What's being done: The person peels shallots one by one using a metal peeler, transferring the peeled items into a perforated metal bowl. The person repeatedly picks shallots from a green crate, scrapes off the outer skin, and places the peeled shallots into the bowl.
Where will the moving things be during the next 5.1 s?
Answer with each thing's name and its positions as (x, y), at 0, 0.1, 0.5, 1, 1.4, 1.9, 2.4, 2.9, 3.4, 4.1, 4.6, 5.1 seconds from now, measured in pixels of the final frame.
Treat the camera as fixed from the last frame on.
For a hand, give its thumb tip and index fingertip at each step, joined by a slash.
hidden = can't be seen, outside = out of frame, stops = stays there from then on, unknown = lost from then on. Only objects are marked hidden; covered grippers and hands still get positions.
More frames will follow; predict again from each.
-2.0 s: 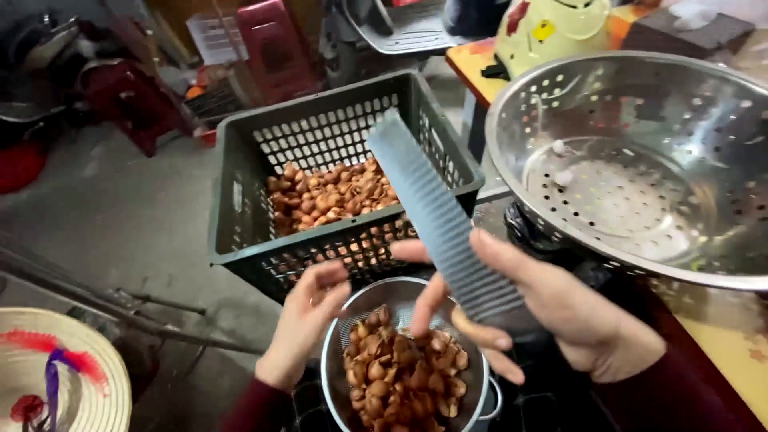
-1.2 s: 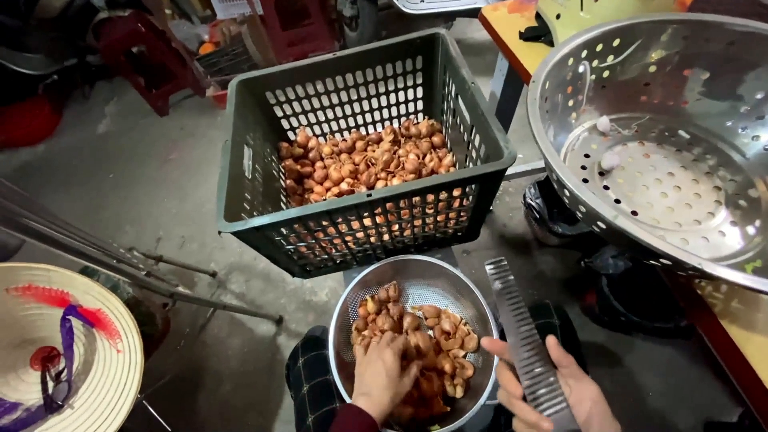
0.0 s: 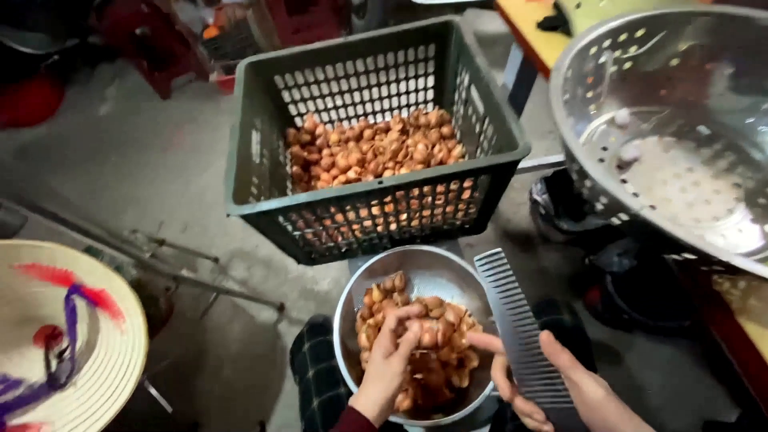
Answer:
ridged metal knife with black handle: (526, 342) (499, 347) (456, 359) (455, 369) (501, 356) (504, 332) (517, 337) (504, 335) (442, 337) (436, 337) stops
clump of brown shallots: (434, 329) (435, 330) (436, 333) (429, 357) (414, 359) hidden hidden hidden hidden hidden hidden hidden
left hand: (423, 330)/(425, 319) (414, 323)/(425, 314) (429, 338)/(433, 324) (433, 364)/(430, 367) (424, 379)/(427, 371) (382, 300)/(383, 294) (453, 344)/(453, 303) (438, 312)/(437, 308) (438, 336)/(418, 323) (408, 325)/(409, 315) (429, 333)/(420, 312) (430, 334)/(419, 325)
right hand: (542, 334)/(465, 337) (507, 338)/(461, 329) (452, 362)/(450, 313) (458, 375)/(442, 334) (497, 351)/(510, 398) (501, 325)/(491, 341) (504, 372)/(469, 314) (502, 351)/(487, 311) (446, 356)/(446, 305) (461, 327)/(469, 290) (427, 357)/(425, 306) (429, 358)/(427, 307)

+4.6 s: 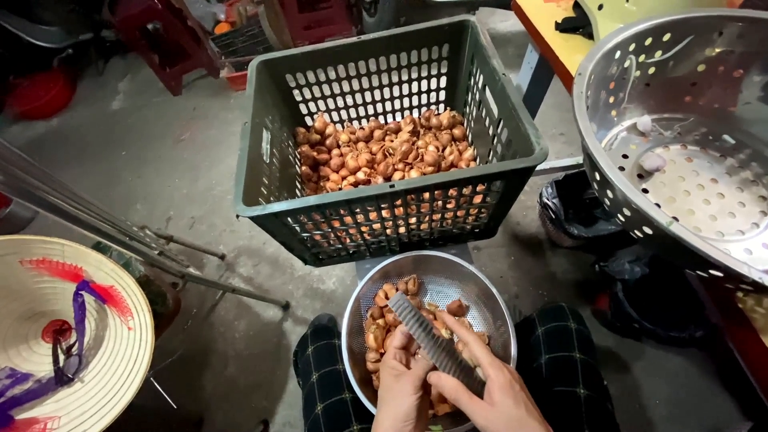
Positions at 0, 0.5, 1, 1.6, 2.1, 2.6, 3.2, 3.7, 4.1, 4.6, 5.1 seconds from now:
ridged metal knife with black handle: (442, 348) (443, 350) (441, 345) (488, 324) (463, 333) (497, 321) (469, 332) (467, 330) (474, 326) stops
small shallot: (420, 346) (422, 351) (422, 353) (437, 333) (431, 327) (449, 329) (443, 321) (443, 327) (445, 318) stops
left hand: (438, 341)/(428, 319) (439, 342)/(427, 332) (439, 349)/(427, 338) (435, 329)/(444, 313) (454, 326)/(454, 314) (459, 334)/(454, 315) (446, 325)/(443, 316) (451, 335)/(441, 325) (443, 326)/(439, 314) stops
right hand: (437, 368)/(435, 314) (439, 370)/(437, 315) (438, 365)/(437, 331) (481, 306)/(470, 310) (457, 349)/(453, 306) (493, 311)/(485, 305) (468, 328)/(460, 307) (463, 324)/(452, 326) (468, 318)/(447, 321) (460, 322)/(451, 336) (466, 325)/(470, 353)

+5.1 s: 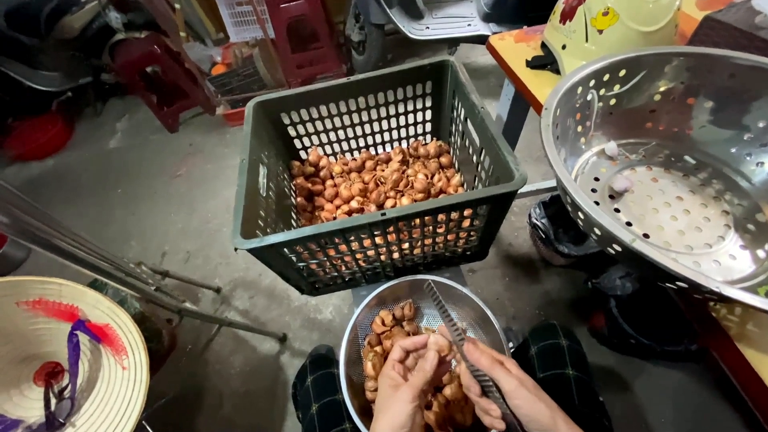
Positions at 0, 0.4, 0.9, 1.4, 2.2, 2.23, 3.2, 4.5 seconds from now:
ridged metal knife with black handle: (466, 350) (460, 354) (451, 357) (450, 355) (442, 352) (442, 353) (453, 357) (461, 359)
right hand: (459, 348)/(464, 376) (456, 349)/(454, 369) (453, 362)/(442, 336) (453, 360)/(442, 333) (440, 365)/(432, 334) (440, 365)/(433, 335) (453, 358)/(442, 337) (462, 354)/(475, 399)

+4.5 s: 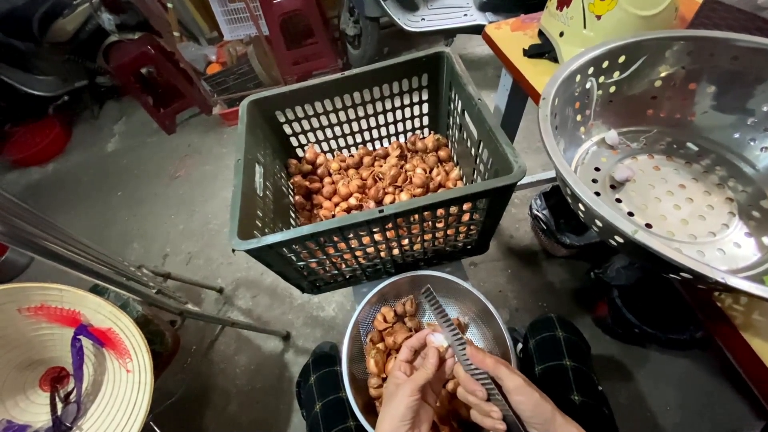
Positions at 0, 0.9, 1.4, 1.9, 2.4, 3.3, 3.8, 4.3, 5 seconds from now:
ridged metal knife with black handle: (463, 353) (451, 358) (481, 343) (460, 355) (452, 360) (488, 349) hidden hidden (518, 356)
small shallot: (437, 341) (430, 340) (433, 343) (434, 347) (431, 343) (424, 348) (495, 272) (592, 166) (592, 166)
left hand: (435, 349)/(433, 330) (432, 349)/(426, 332) (428, 348)/(431, 328) (434, 349)/(435, 332) (432, 346)/(432, 336) (419, 333)/(430, 319) (709, 171)/(753, 138) (636, 139)/(641, 93) (452, 336)/(451, 313)
right hand: (464, 348)/(478, 393) (450, 358)/(427, 336) (474, 340)/(481, 369) (455, 351)/(459, 368) (450, 358)/(436, 338) (477, 335)/(462, 354) unknown

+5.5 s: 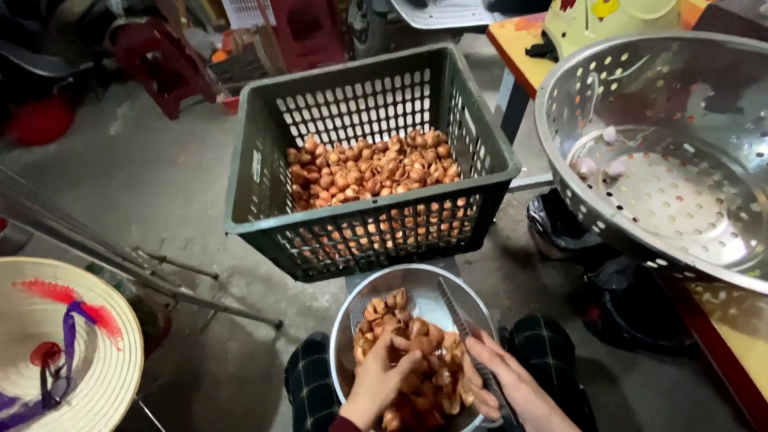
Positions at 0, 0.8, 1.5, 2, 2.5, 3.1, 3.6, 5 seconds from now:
ridged metal knife with black handle: (473, 347) (491, 373) (426, 383) (508, 344) (442, 336) (427, 341) (412, 347) (415, 345)
orange-brown shallot: hidden (420, 337) (396, 378) (407, 356) (418, 332) (405, 320) (415, 325) (420, 327)
left hand: (421, 351)/(413, 348) (425, 335)/(423, 324) (416, 372)/(411, 359) (415, 348)/(413, 333) (436, 333)/(428, 324) (399, 321)/(396, 320) (411, 331)/(414, 308) (423, 342)/(409, 318)
right hand: (468, 340)/(470, 364) (490, 367)/(465, 356) (426, 406)/(425, 349) (485, 322)/(473, 305) (437, 346)/(435, 317) (439, 337)/(434, 302) (411, 371)/(417, 303) (414, 371)/(429, 303)

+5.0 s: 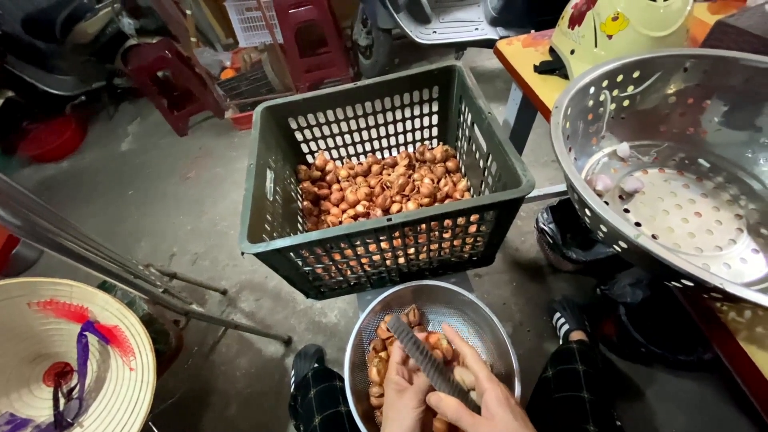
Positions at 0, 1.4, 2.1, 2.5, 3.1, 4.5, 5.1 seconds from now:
ridged metal knife with black handle: (434, 366) (453, 352) (465, 354) (440, 368) (466, 359) (472, 360) (495, 353)
orange-brown shallot: (437, 346) (440, 354) (433, 353) (432, 354) (438, 356) (432, 351) (424, 358)
left hand: (441, 361)/(425, 336) (446, 360)/(438, 347) (430, 358)/(435, 338) (437, 363)/(435, 336) (434, 355)/(434, 333) (436, 359)/(435, 337) (432, 365)/(420, 343)
right hand: (435, 393)/(446, 322) (452, 364)/(444, 341) (465, 360)/(452, 360) (438, 389)/(434, 342) (460, 361)/(459, 369) (472, 354)/(478, 399) (484, 344)/(488, 367)

